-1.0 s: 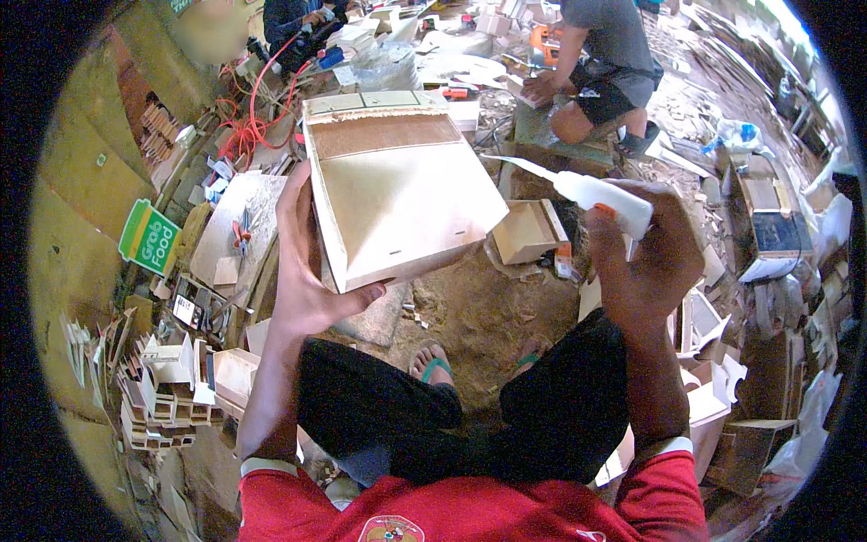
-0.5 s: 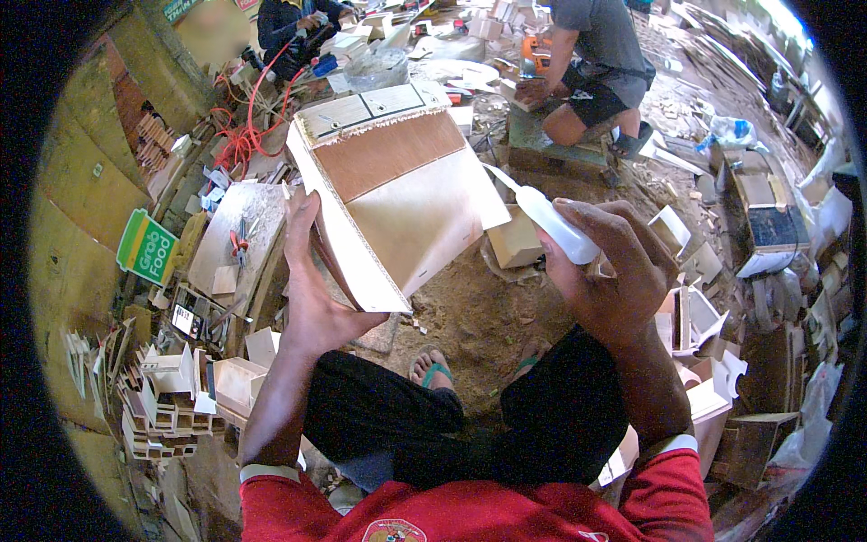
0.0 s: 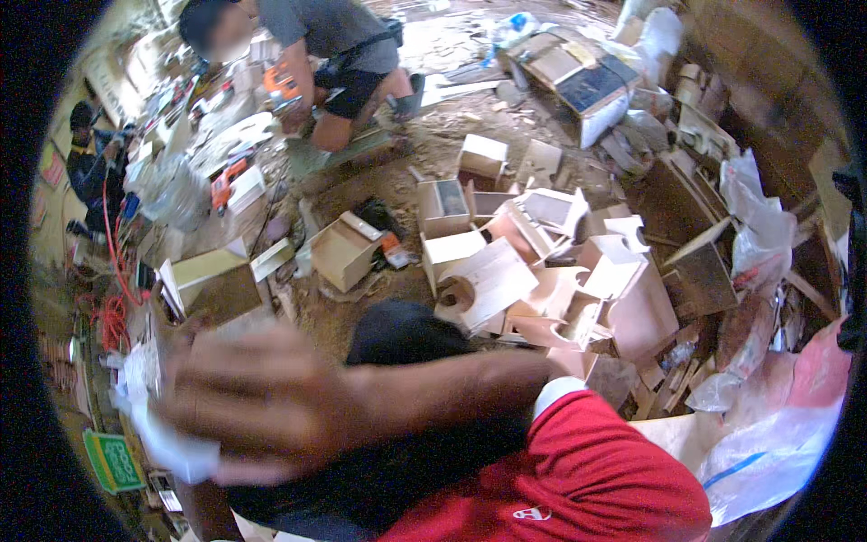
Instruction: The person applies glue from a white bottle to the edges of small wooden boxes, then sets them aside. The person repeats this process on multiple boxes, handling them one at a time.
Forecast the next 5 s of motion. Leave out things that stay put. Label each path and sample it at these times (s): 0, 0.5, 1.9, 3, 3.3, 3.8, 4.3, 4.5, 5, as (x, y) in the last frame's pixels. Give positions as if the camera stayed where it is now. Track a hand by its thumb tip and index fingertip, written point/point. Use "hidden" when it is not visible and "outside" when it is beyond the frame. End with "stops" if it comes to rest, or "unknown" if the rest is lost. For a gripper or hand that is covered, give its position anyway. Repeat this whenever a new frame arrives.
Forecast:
white glue bottle: (169, 440) (219, 478) (341, 132) (203, 211) (231, 242) (219, 305) (217, 326) stops
small wooden box with brown strip: (214, 289) (517, 219) hidden hidden hidden hidden hidden hidden hidden
small wooden box with black lettering: hidden hidden (331, 469) (133, 349) (190, 349) (202, 353) (214, 353) stops
left hand: (221, 334)/(171, 271) (409, 247)/(418, 192) (359, 487)/(342, 481) (143, 383)/(129, 362) (170, 364)/(168, 342) (184, 361)/(181, 342) (196, 359)/(190, 340) stops
right hand: (204, 449)/(162, 392) (229, 474)/(184, 433) (352, 142)/(360, 134) (197, 222)/(213, 198) (224, 255)/(238, 229) (224, 314)/(213, 289) (230, 333)/(205, 313) (230, 334)/(201, 316) (238, 329)/(198, 319)

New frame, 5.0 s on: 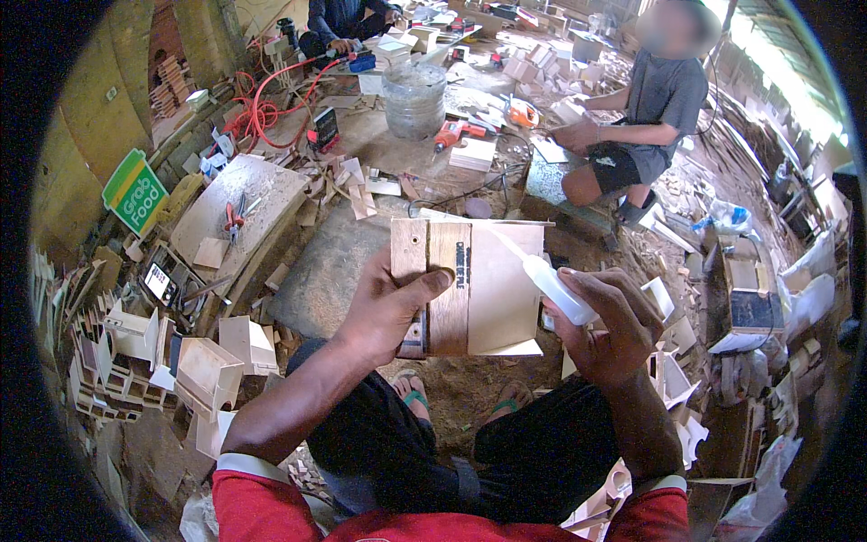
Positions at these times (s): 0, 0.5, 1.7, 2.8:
white glue bottle: (557, 290) (559, 291) (544, 323) (547, 327)
small wooden box with black lettering: (467, 287) (471, 291) (430, 258) (425, 258)
left hand: (448, 275)/(448, 247) (450, 279)/(449, 252) (412, 250)/(409, 222) (413, 248)/(404, 220)
right hand: (560, 305)/(566, 272) (561, 309)/(569, 272) (535, 334)/(544, 309) (541, 335)/(548, 310)

